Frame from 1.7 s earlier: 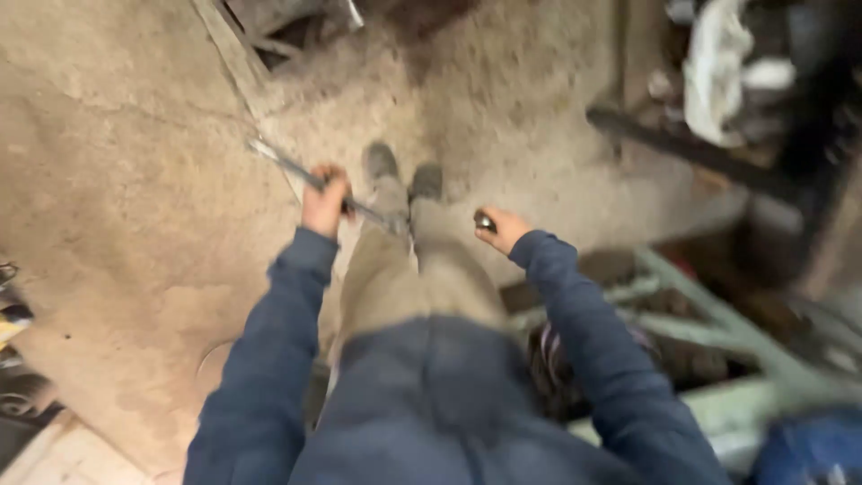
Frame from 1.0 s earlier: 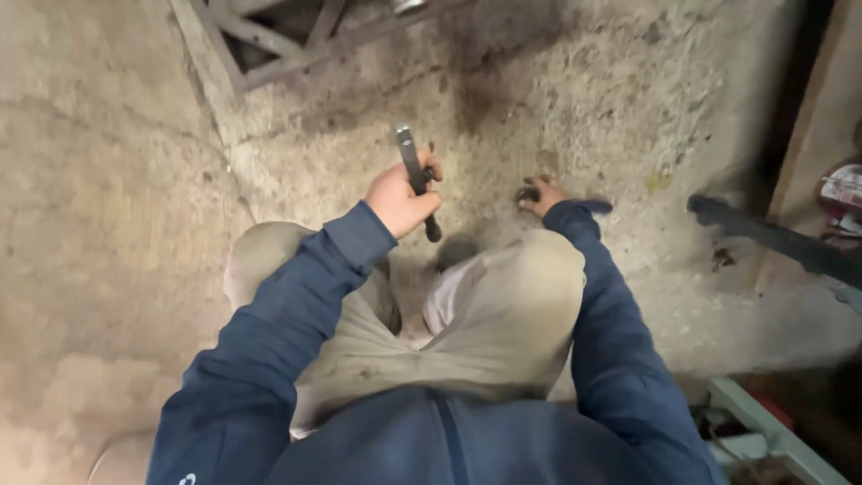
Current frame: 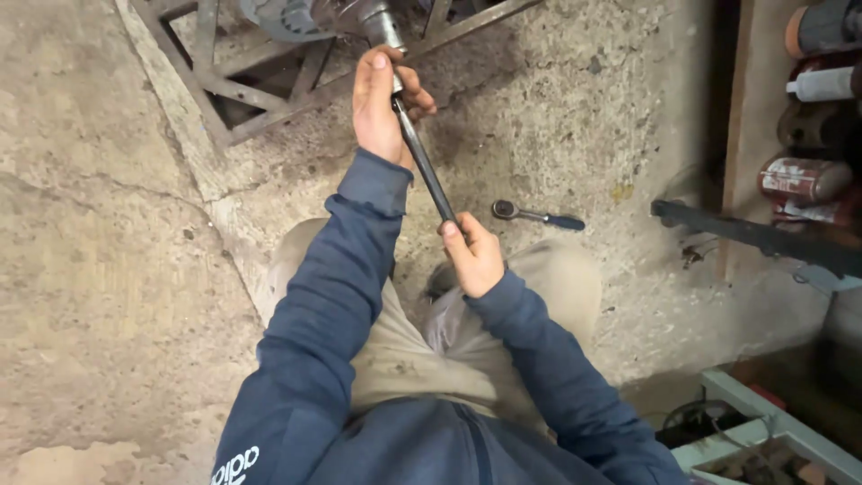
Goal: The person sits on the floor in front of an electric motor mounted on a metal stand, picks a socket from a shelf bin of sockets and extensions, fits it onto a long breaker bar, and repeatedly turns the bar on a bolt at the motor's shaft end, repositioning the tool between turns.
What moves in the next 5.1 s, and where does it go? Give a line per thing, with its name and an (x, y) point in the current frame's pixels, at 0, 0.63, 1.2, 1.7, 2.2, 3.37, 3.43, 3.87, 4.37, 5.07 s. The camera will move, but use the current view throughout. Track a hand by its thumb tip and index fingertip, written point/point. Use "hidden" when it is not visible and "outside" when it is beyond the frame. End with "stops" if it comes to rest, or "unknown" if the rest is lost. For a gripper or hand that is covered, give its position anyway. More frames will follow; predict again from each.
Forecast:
long steel socket extension bar: (418, 152) (425, 154) (405, 147) (397, 153) (393, 114) (395, 126) (398, 125) (390, 126) (386, 127) (381, 118)
left hand: (376, 59)/(394, 56) (387, 65)/(394, 47) (349, 47)/(383, 69) (357, 60)/(379, 88) (377, 61)/(400, 54) (370, 69)/(395, 62) (366, 69)/(395, 60) (360, 69)/(387, 60) (353, 61)/(378, 52) (353, 61)/(374, 50)
right hand: (446, 226)/(445, 236) (451, 218)/(457, 207) (441, 220)/(436, 216) (428, 224)/(420, 237) (406, 181)/(408, 155) (436, 187)/(411, 184) (441, 184)/(413, 184) (427, 185)/(408, 204) (420, 187)/(403, 215) (398, 197)/(410, 181)

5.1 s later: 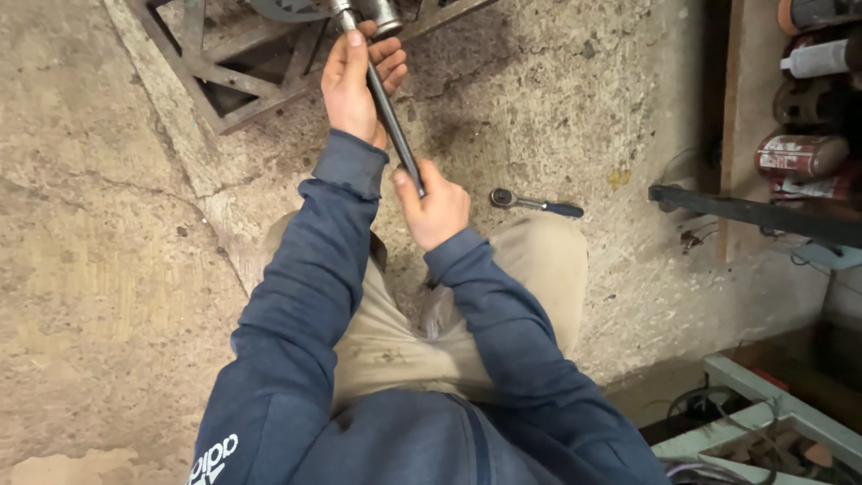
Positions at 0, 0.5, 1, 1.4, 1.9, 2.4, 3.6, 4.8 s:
long steel socket extension bar: (380, 97) (383, 95) (379, 92) (379, 108) (384, 110) (377, 109) (386, 121) (383, 122)
left hand: (350, 40)/(371, 30) (352, 39)/(369, 26) (348, 42)/(365, 25) (344, 39)/(368, 26) (347, 40)/(375, 33) (327, 39)/(366, 29) (317, 46)/(362, 37) (317, 60)/(344, 66)
right hand: (399, 177)/(411, 163) (405, 174)/(413, 159) (407, 174)/(406, 173) (395, 182)/(401, 170) (408, 175)/(407, 168) (389, 180)/(388, 175) (415, 173)/(396, 196) (417, 174)/(400, 177)

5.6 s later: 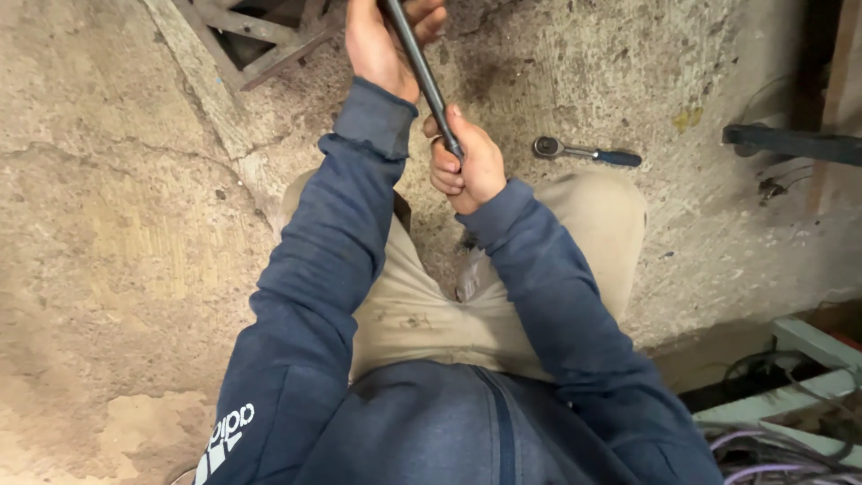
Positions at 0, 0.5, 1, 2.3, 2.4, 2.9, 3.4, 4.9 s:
long steel socket extension bar: (415, 57) (419, 66) (414, 71) (402, 51) (412, 59) (416, 61) (473, 50) (465, 44)
left hand: outside outside outside outside outside (390, 22)/(402, 9) (452, 5)/outside (459, 14)/(460, 11)
right hand: (454, 112)/(429, 134) (445, 115)/(433, 124) (443, 114)/(432, 127) (440, 102)/(439, 141) (444, 98)/(439, 142) (438, 145)/(455, 152) (488, 144)/(503, 126) (497, 122)/(496, 121)

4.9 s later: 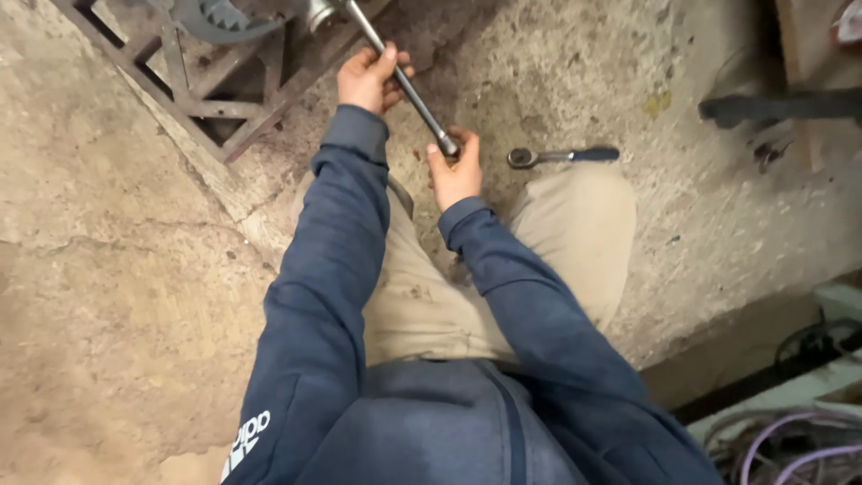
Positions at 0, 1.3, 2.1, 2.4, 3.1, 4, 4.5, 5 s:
left hand: (390, 52)/(394, 50) (405, 73)/(403, 75) (397, 73)/(402, 64) (391, 60)/(401, 60) (357, 53)/(393, 51) (363, 43)/(386, 43) (369, 42)/(385, 39) (368, 41)/(380, 34)
right hand: (442, 139)/(445, 139) (432, 135)/(447, 122) (431, 136)/(445, 118) (428, 125)/(435, 121) (434, 125)/(440, 121) (434, 121)/(431, 117) (434, 119)/(422, 127) (426, 124)/(433, 132)

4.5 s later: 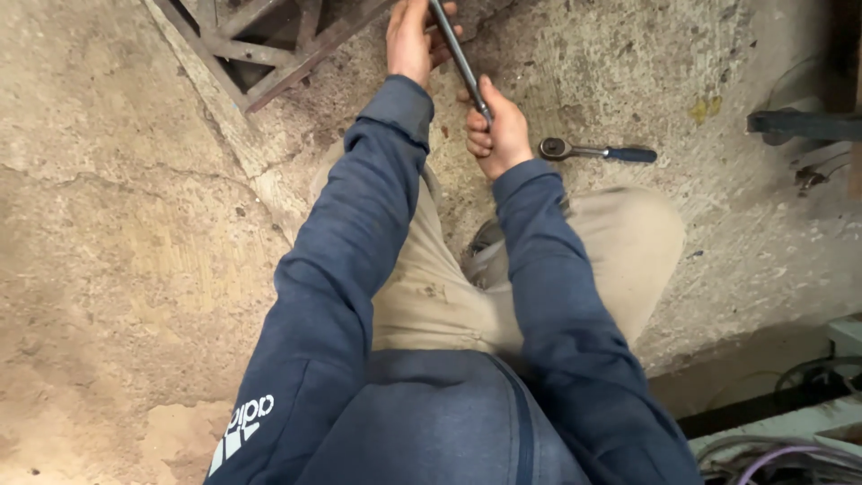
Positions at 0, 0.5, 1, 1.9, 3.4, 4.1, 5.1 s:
long steel socket extension bar: (454, 47) (449, 47) (433, 23) (430, 18) (425, 8) (432, 19) (427, 9)
left hand: outside outside (436, 4)/outside outside/(443, 3) outside outside outside
right hand: (473, 90)/(457, 98) (463, 95)/(469, 104) (463, 89)/(468, 88) (467, 74)/(451, 93) (459, 73)/(462, 74) (469, 61)/(451, 90) (467, 51)/(454, 82)

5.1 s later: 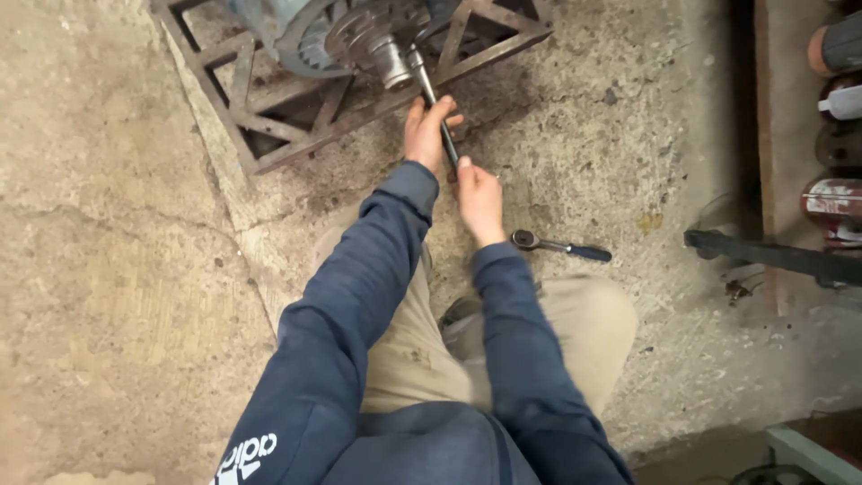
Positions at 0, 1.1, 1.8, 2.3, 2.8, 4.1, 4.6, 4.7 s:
left hand: (442, 97)/(438, 95) (441, 103)/(427, 84) (441, 95)/(451, 98) (445, 92)/(446, 99) (441, 86)/(463, 111) (423, 95)/(435, 87) (435, 91)/(441, 92) (440, 90)/(439, 93)
right hand: (467, 158)/(453, 179) (452, 169)/(464, 176) (460, 158)/(446, 184) (456, 155)/(451, 179) (463, 182)/(473, 185) (472, 165)/(467, 194) (464, 168)/(470, 186) (470, 159)/(462, 190)

